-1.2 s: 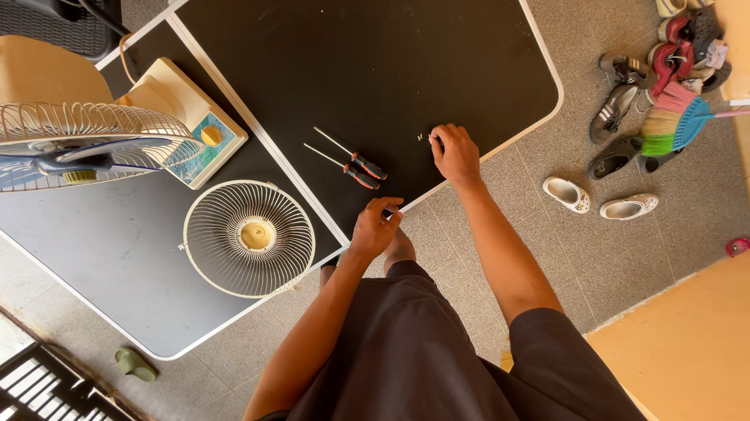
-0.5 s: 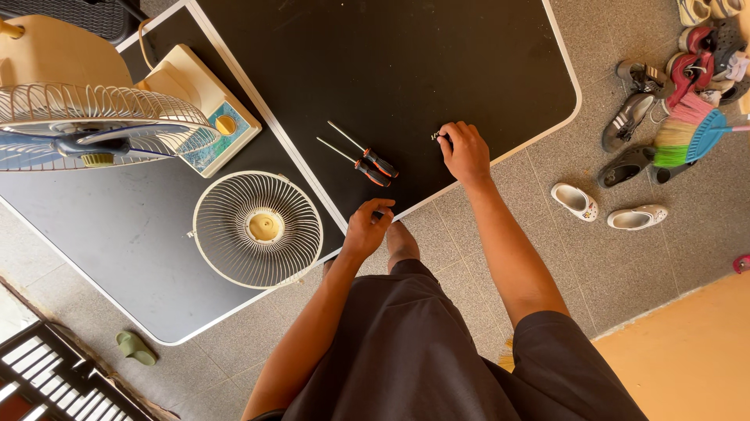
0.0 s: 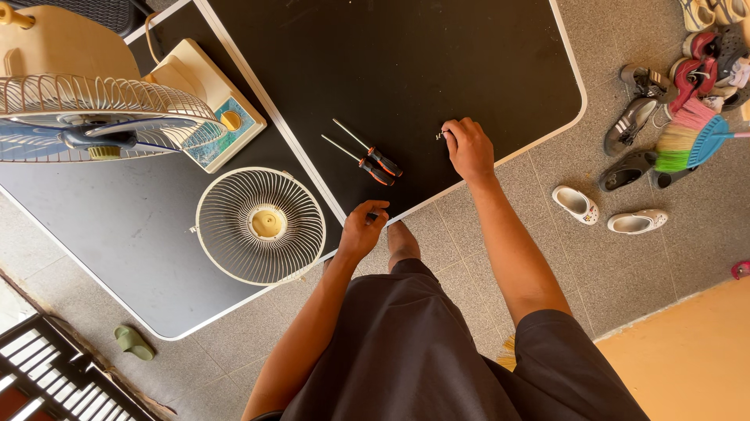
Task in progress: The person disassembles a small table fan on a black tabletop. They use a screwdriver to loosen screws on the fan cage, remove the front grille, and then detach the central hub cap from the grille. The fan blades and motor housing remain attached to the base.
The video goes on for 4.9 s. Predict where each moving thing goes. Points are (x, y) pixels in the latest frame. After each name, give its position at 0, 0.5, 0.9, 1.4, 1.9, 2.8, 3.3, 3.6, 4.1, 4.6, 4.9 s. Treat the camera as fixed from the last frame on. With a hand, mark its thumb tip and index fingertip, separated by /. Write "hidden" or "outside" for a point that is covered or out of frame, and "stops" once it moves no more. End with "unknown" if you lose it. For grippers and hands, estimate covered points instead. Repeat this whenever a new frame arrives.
white wire front fan grille: (261, 226) (261, 226) (261, 226) (261, 226) (261, 226) (261, 226) (261, 226) (261, 226) (276, 245) (246, 296) (187, 355)
left hand: (385, 215)/(385, 202) (379, 215)/(378, 202) (378, 215)/(378, 203) (387, 212)/(388, 198) (433, 166)/(419, 136) (450, 168)/(424, 140) (410, 182)/(402, 155) (297, 207)/(292, 195) (272, 256)/(258, 248) (233, 291)/(227, 280) (181, 342)/(160, 325)
right hand: (446, 131)/(446, 130) (440, 140)/(442, 130) (432, 140)/(436, 130) (437, 139)/(436, 132) (443, 138)/(446, 131) (438, 138)/(439, 132) (449, 136)/(451, 131) (383, 173)/(384, 168) (341, 201)/(339, 181) (328, 230)/(324, 211) (300, 253)/(291, 230)

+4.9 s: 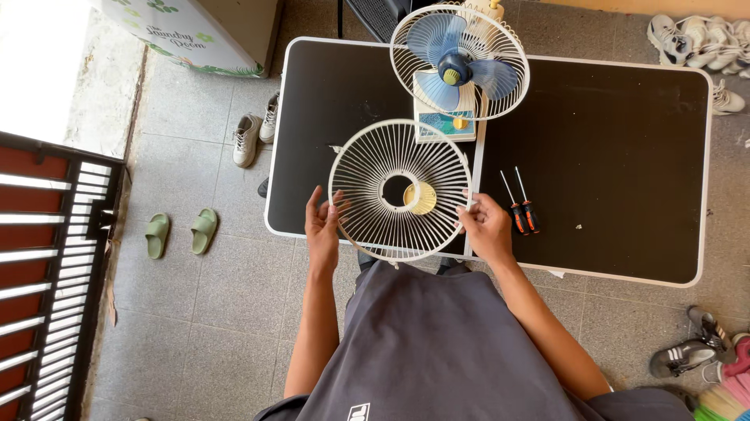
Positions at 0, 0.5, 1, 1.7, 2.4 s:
white wire front fan grille: (400, 191) (427, 166) (422, 195) (403, 161) (348, 204)
left hand: (331, 206)/(320, 188) (325, 190)/(349, 180) (329, 200)/(337, 153) (322, 181)/(318, 163) (316, 236)/(305, 218)
right hand: (460, 210)/(463, 193) (506, 187)/(514, 165) (504, 186)/(514, 192) (491, 164)/(489, 165) (400, 214)/(402, 205)

